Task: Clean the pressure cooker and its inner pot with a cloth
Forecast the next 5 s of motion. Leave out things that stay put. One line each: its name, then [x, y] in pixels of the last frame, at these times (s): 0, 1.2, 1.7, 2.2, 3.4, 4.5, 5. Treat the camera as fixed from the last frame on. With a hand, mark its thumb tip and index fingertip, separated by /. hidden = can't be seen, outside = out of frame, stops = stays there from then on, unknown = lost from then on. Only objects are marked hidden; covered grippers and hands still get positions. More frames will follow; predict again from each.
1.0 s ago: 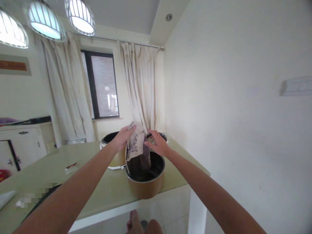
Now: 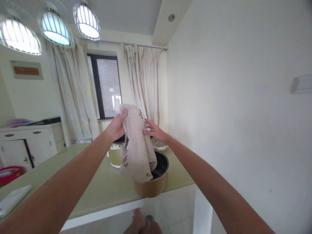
beige patterned cloth: [137, 144] [140, 136] [146, 139] [149, 144] [151, 154] [147, 138] [154, 182]
left hand: [130, 109]/[135, 112] [118, 115]/[120, 115] unknown
right hand: [143, 132]/[144, 121] [161, 113]/[162, 113] [157, 112]/[161, 110] [140, 111]/[147, 115] [146, 132]/[152, 123] [152, 127]/[152, 121] [158, 161]/[157, 153]

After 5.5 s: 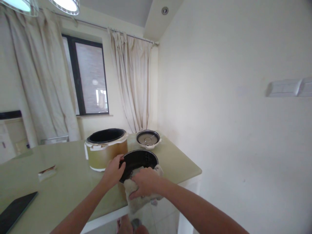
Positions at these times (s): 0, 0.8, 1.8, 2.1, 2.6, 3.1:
copper-colored inner pot with black lining: [139, 170] [138, 174] [136, 174] stops
left hand: [123, 163]/[124, 158] [116, 169]/[121, 162] stops
right hand: [129, 200]/[135, 185] [131, 204]/[131, 191] [127, 204]/[134, 188] [128, 203]/[134, 188] stops

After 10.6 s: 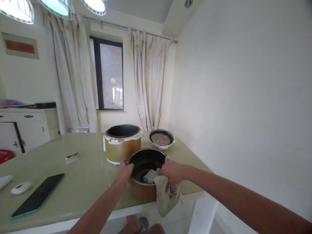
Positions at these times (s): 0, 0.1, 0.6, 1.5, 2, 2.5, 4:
beige patterned cloth: [165, 191] [165, 192] [165, 193] [159, 198] [166, 185] [154, 198] [155, 179]
copper-colored inner pot with black lining: [147, 175] [147, 176] [148, 176] [152, 170] [150, 174] [150, 171] [151, 175]
right hand: [166, 192]/[162, 181] [168, 192]/[162, 181] [164, 203]/[157, 193] [145, 198]/[147, 182] [164, 189]/[162, 177] [137, 194]/[144, 182] [150, 179]/[151, 179]

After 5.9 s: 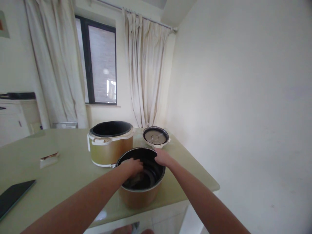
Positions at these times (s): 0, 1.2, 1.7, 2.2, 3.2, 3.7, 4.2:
right hand: [157, 159]/[153, 153] [149, 155]/[148, 150] [149, 154]/[148, 149] [149, 154]/[148, 149] [149, 154]/[148, 149] [149, 153]/[149, 148] [145, 173]/[146, 171]

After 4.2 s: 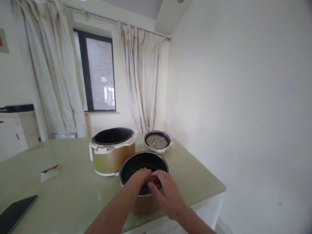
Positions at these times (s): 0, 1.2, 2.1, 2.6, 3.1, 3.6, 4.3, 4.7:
beige patterned cloth: hidden [127, 183] [135, 193] [149, 196] [126, 186] [146, 184] [146, 181] [145, 201]
copper-colored inner pot with black lining: [144, 182] [139, 182] [139, 189] [142, 184] [144, 178] [148, 183] [148, 181] [146, 177]
right hand: [150, 179]/[151, 177] [150, 172]/[154, 176] [154, 166]/[154, 178] [145, 186]/[150, 184] [151, 179]/[152, 177] [163, 168]/[163, 176] [164, 169]/[163, 174] [150, 190]/[150, 175]

